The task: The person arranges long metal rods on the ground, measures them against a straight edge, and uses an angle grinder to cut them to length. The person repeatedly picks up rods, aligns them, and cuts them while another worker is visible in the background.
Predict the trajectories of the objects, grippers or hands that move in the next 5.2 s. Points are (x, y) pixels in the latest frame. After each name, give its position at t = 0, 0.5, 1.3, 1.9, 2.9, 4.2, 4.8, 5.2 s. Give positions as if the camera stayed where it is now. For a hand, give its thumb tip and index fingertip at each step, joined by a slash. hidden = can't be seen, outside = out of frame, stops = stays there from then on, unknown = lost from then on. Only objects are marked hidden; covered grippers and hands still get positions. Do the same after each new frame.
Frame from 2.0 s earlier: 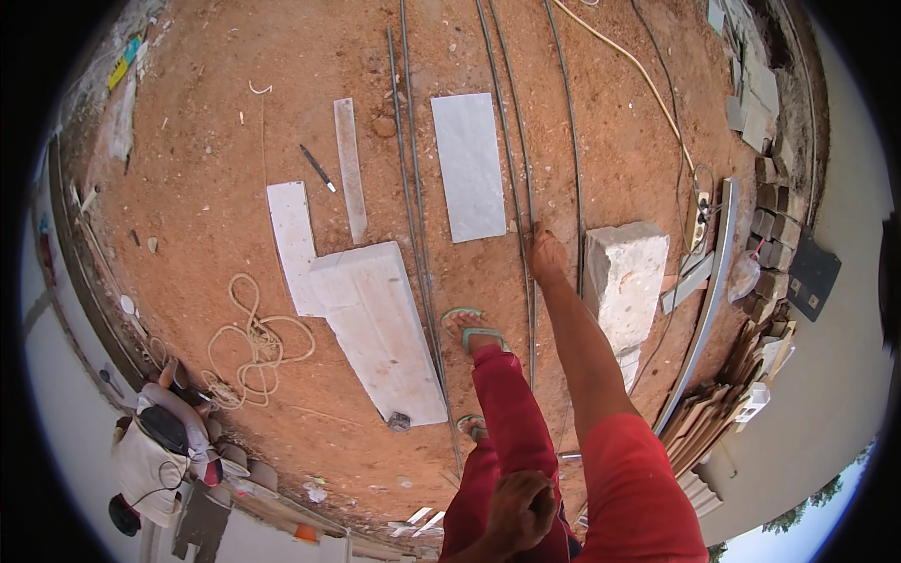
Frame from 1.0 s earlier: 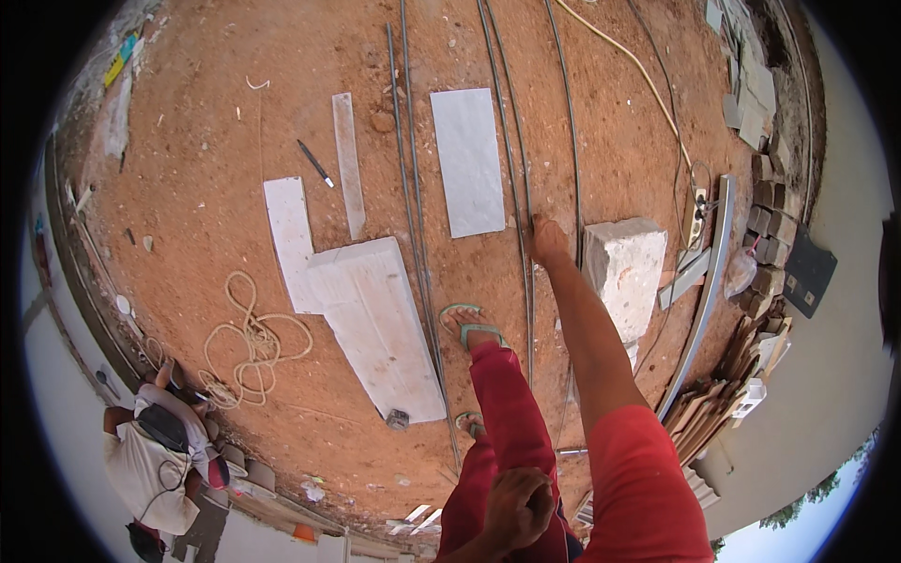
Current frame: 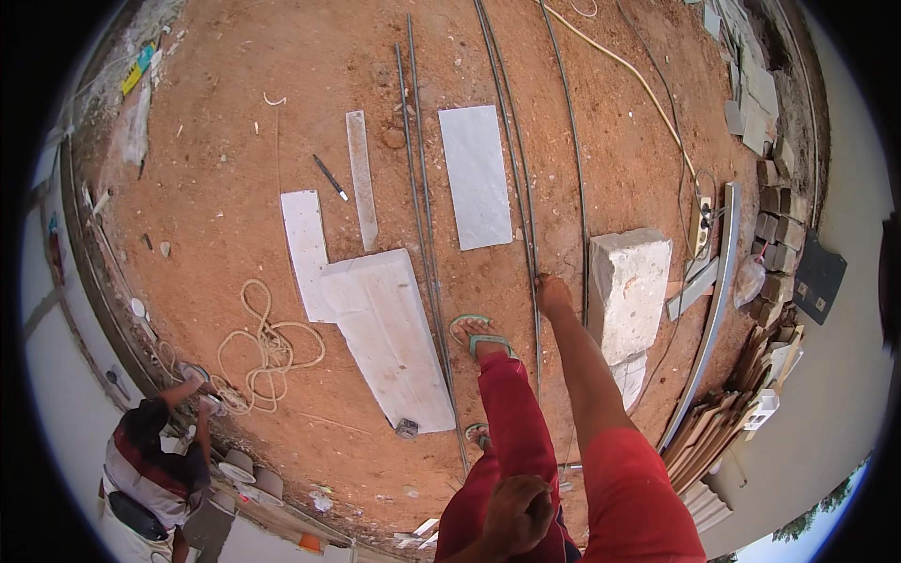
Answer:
long bent steel rod: (536, 281) (534, 290) (461, 313) (461, 313) (461, 313) (537, 495) (531, 479) (535, 467)
straight steel rod: (514, 169) (514, 169) (514, 169) (514, 169) (514, 169) (539, 487) (538, 472) (537, 477)
white chalk chunk: hidden (539, 279) hidden hidden hidden (572, 487) (548, 487) (542, 487)
left hand: (548, 497)/(548, 489) (535, 509)/(542, 500) (526, 538)/(524, 530) (429, 549)/(434, 544) (617, 546)/(616, 540) (531, 497)/(531, 492) (536, 472)/(538, 467) (539, 469)/(541, 466)
right hand: (536, 279)/(538, 281) (535, 290)/(536, 287) outside (544, 557)/(541, 556) (678, 485)/(684, 479) (574, 489)/(571, 485) (552, 487)/(547, 486) (545, 487)/(542, 486)

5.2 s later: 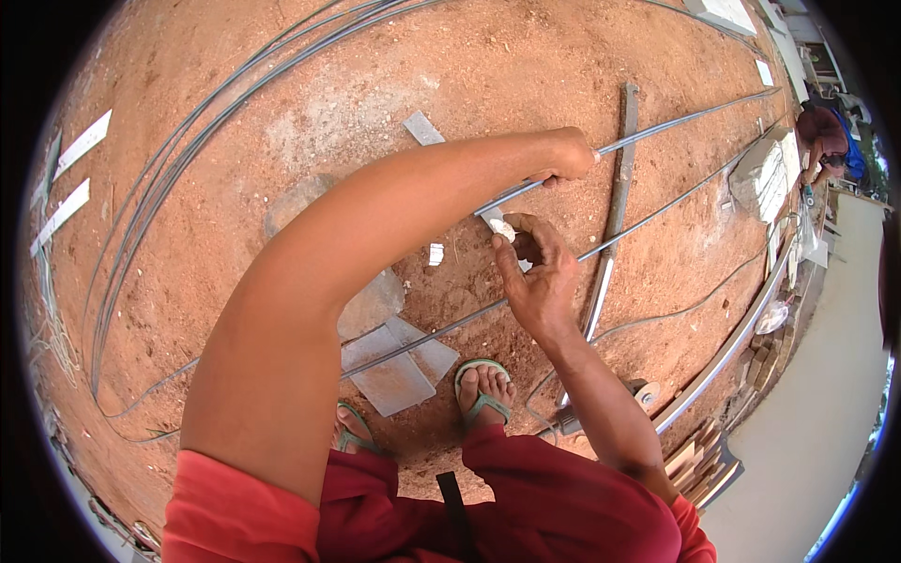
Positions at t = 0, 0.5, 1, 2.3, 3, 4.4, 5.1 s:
long bent steel rod: (500, 198) (544, 184) (565, 190) (422, 193) (432, 215) (436, 202) (417, 212)
straight steel rod: (662, 128) (660, 127) (673, 141) (616, 137) (637, 138) (666, 122) (666, 122)
white chalk chunk: (501, 228) (495, 216) (510, 221) (486, 214) (478, 198) (475, 259) (475, 259)
left hand: (601, 160)/(579, 179) (605, 160)/(591, 178) (605, 163)/(595, 183) (588, 156)/(578, 173) (595, 160)/(584, 178) (582, 144)/(541, 143) (284, 305)/(275, 321)
right hand: (499, 244)/(511, 221) (492, 232)/(504, 210) (485, 224)/(495, 200) (486, 234)/(496, 208) (479, 212)/(486, 188) (553, 206)/(554, 208) (553, 165)/(557, 157)

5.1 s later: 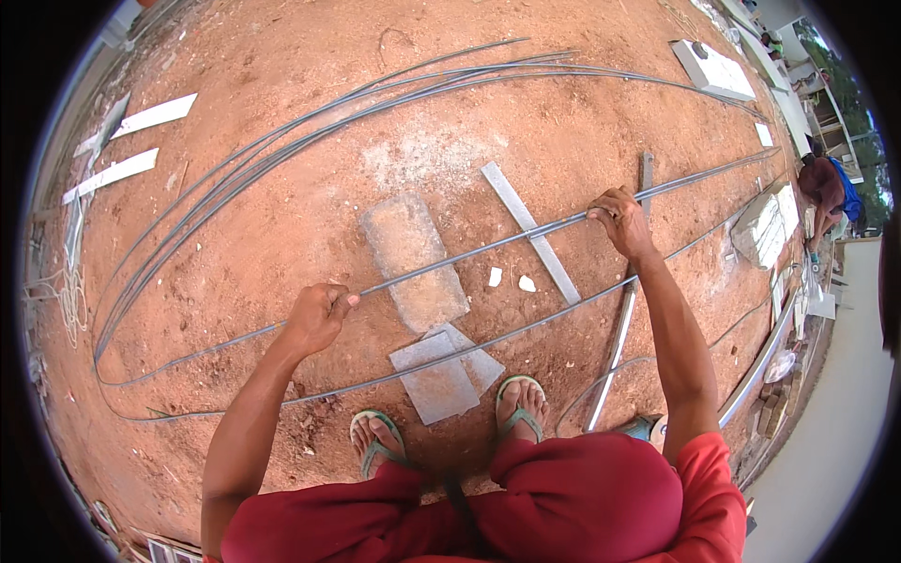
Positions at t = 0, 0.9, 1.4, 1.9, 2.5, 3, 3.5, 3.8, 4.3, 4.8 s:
long bent steel rod: (472, 253) (437, 260) (497, 232) stops
teal angle grinder: (641, 429) (641, 429) (641, 429) (632, 433) (779, 408) (779, 544) (679, 443) (653, 448) (664, 395) (628, 344)
left hand: (358, 297)/(342, 313) (284, 316)/(272, 333) (332, 229)/(321, 226) (694, 429)/(684, 420) (721, 427)/(677, 396) (717, 445)/(673, 492) (577, 481)/(590, 455) (575, 485)/(588, 465) (608, 431)/(608, 397) (502, 494)/(540, 478)
right hand: (590, 215)/(593, 210) (531, 237)/(535, 228) (556, 276)/(572, 247) (611, 426)/(608, 440) (736, 381)/(723, 381) (759, 505)/(732, 450) (693, 461)/(673, 405) (686, 470)/(666, 422) (656, 378)/(651, 372) (612, 348)/(626, 328)

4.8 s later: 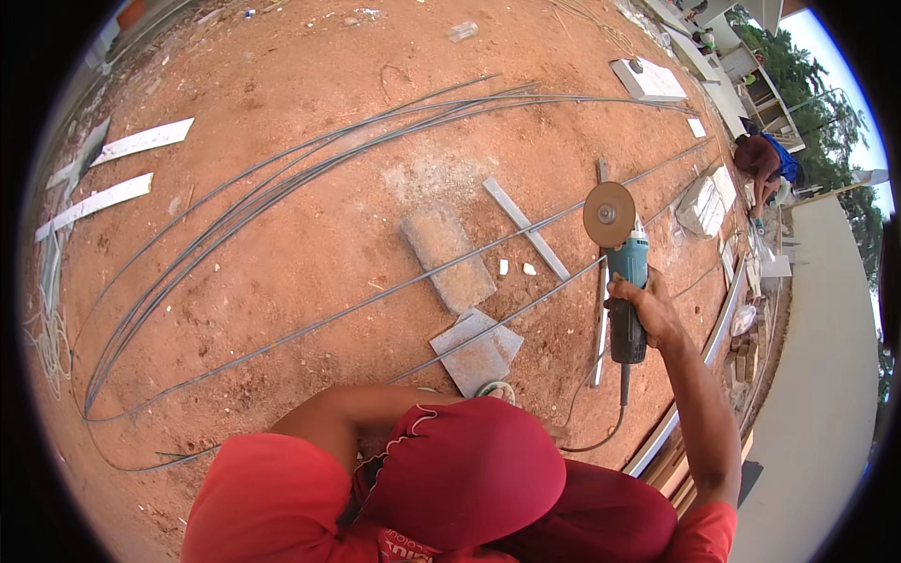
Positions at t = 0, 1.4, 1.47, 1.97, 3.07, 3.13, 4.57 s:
long bent steel rod: (479, 251) (466, 268) stops
teal angle grinder: (626, 267) (524, 257) stops
left hand: (543, 449)/(569, 428) (386, 299)/(377, 305) stops
right hand: (610, 288)/(614, 277) (526, 283)/(540, 265) stops

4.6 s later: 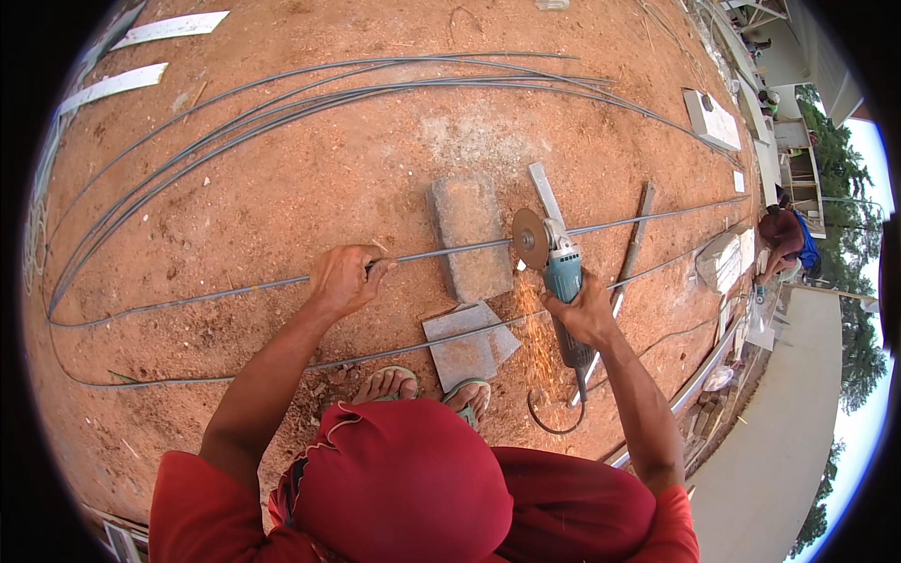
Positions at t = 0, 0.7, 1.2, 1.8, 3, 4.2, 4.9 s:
long bent steel rod: (479, 245) (480, 246) (480, 246) (501, 239) (499, 223) (500, 218) (498, 228)
teal angle grinder: (563, 276) (562, 277) (563, 277) (622, 333) (621, 414) (611, 417) (608, 416)
left hand: (392, 265)/(383, 264) (391, 265)/(381, 265) (392, 265)/(382, 261) (382, 261)/(369, 264) (363, 258)/(340, 268) (367, 255)/(338, 265) (367, 261)/(343, 271)
right hand: (550, 298)/(564, 280) (549, 300)/(563, 281) (551, 300)/(566, 281) (589, 340)/(618, 327) (600, 404)/(596, 407) (592, 406)/(586, 418) (584, 408)/(581, 421)

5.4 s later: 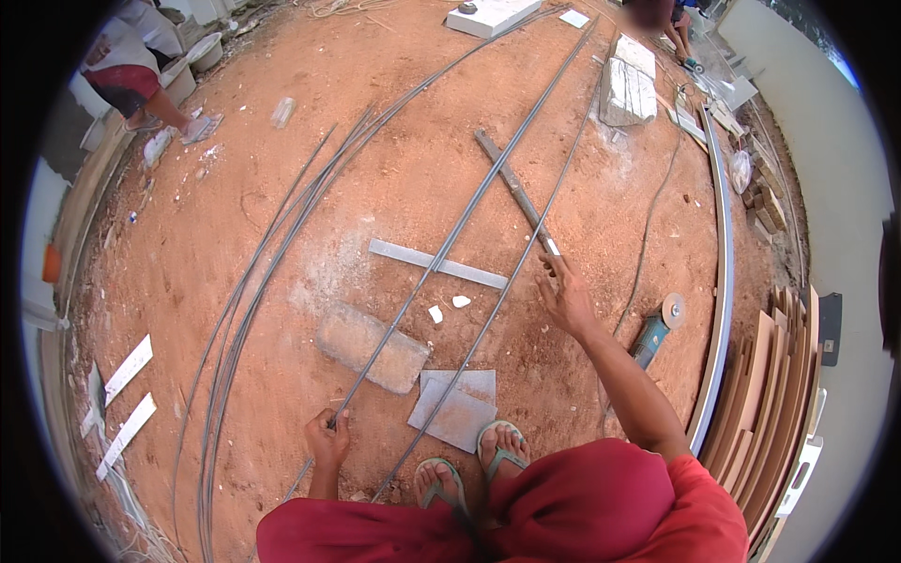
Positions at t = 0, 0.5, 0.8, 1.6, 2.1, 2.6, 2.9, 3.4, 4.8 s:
long bent steel rod: (412, 296) (402, 301) (306, 252) (411, 301) (345, 275) (350, 284) (458, 341) (276, 206) (392, 438)
left hand: (345, 412)/(338, 429) (337, 410)/(330, 427) (252, 385)/(248, 415) (338, 410)/(332, 443) (283, 392)/(275, 428) (285, 401)/(275, 439) (387, 429)/(375, 451) (232, 361)/(239, 393) (389, 447)/(385, 447)
right hand: (542, 281)/(547, 263) (439, 255)/(438, 239) (386, 174)/(393, 161) (446, 255)/(462, 239) (409, 202)/(418, 182) (414, 215)/(424, 196) (488, 289)/(493, 270) (380, 144)/(388, 125) (470, 261)/(472, 242)

